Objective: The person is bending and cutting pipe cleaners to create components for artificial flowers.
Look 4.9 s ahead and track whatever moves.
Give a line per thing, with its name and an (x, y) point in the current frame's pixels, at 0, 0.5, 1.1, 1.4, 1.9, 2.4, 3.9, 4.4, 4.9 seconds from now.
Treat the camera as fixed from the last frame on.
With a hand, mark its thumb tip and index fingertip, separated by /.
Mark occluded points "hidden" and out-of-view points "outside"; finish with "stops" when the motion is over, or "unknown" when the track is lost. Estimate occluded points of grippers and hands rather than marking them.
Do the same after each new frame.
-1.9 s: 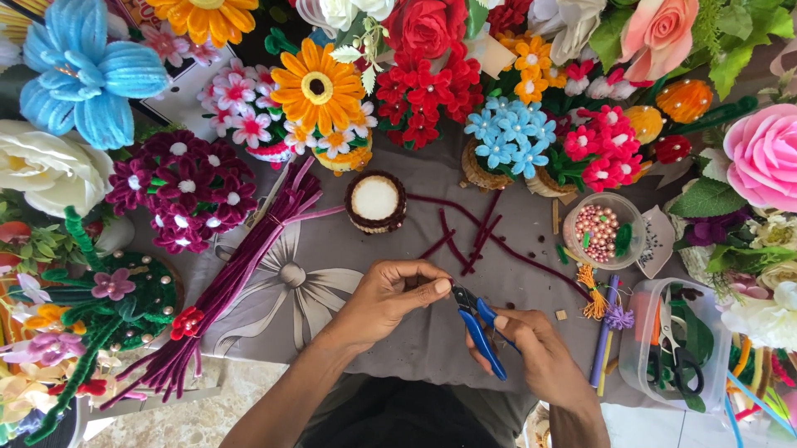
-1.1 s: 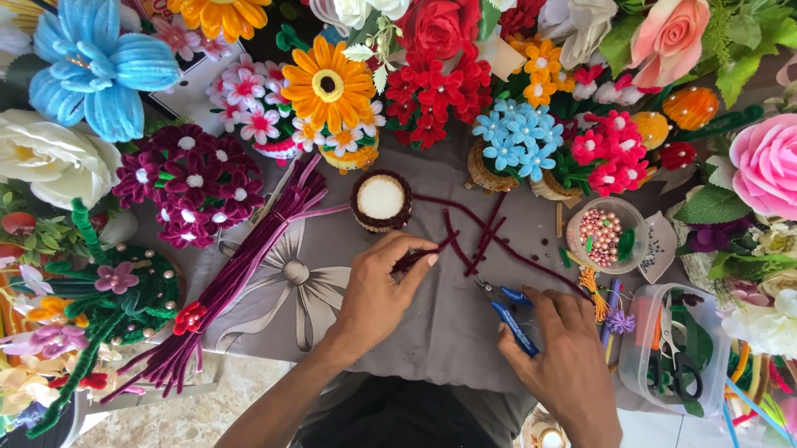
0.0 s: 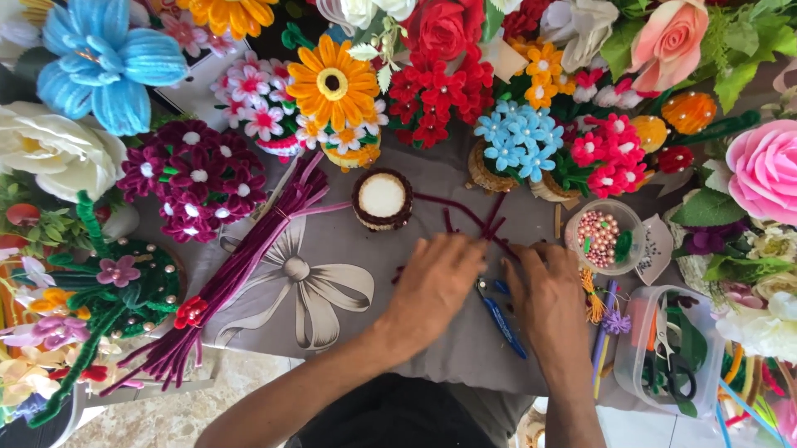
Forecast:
long burgundy pipe cleaner: (501, 243) (501, 245) (522, 255) (525, 254) (555, 285) (569, 326) (434, 310) (430, 335) (440, 330)
short burgundy pipe cleaner piece: (492, 233) (492, 233) (509, 252) (523, 242) (504, 234) (514, 241) (490, 260) (495, 258) (502, 246)
left hand: (477, 273)/(480, 249) (492, 250)/(479, 242) (468, 239)/(472, 241) (498, 262)/(495, 258) (493, 260)/(490, 256) (498, 257)/(494, 262) (456, 270)/(466, 257) (469, 278)/(486, 279) (471, 275)/(485, 272)
right hand: (508, 264)/(514, 247) (509, 258)/(512, 257) (527, 267)/(536, 267) (532, 268)/(543, 270) (551, 298)/(561, 290) (585, 377)/(588, 371) (477, 261)/(474, 250) (473, 261)/(466, 252) (486, 250)/(473, 259)

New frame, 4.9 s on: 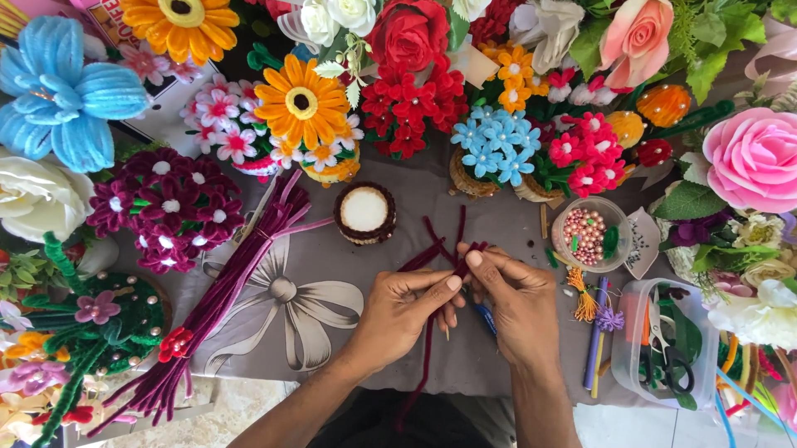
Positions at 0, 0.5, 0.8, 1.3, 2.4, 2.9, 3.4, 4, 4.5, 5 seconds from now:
long burgundy pipe cleaner: (428, 342) (422, 347) (415, 353) (412, 360) (434, 327) (426, 326) stops
short burgundy pipe cleaner piece: (462, 271) (459, 275) (461, 277) (465, 279) (473, 273) (482, 261) stops
left hand: (457, 282)/(473, 278) (459, 280)/(475, 287) (461, 280)/(477, 285) (464, 283)/(479, 289) (458, 295)/(466, 291) (455, 291)/(459, 283) (459, 295)/(463, 293) (453, 293)/(455, 296) stops
right hand: (471, 256)/(460, 266) (464, 263)/(454, 259) (467, 265)/(456, 257) (469, 271)/(459, 258) (487, 252)/(473, 253) (500, 238)/(488, 235) (500, 237)/(490, 235) (506, 234)/(495, 230) stops

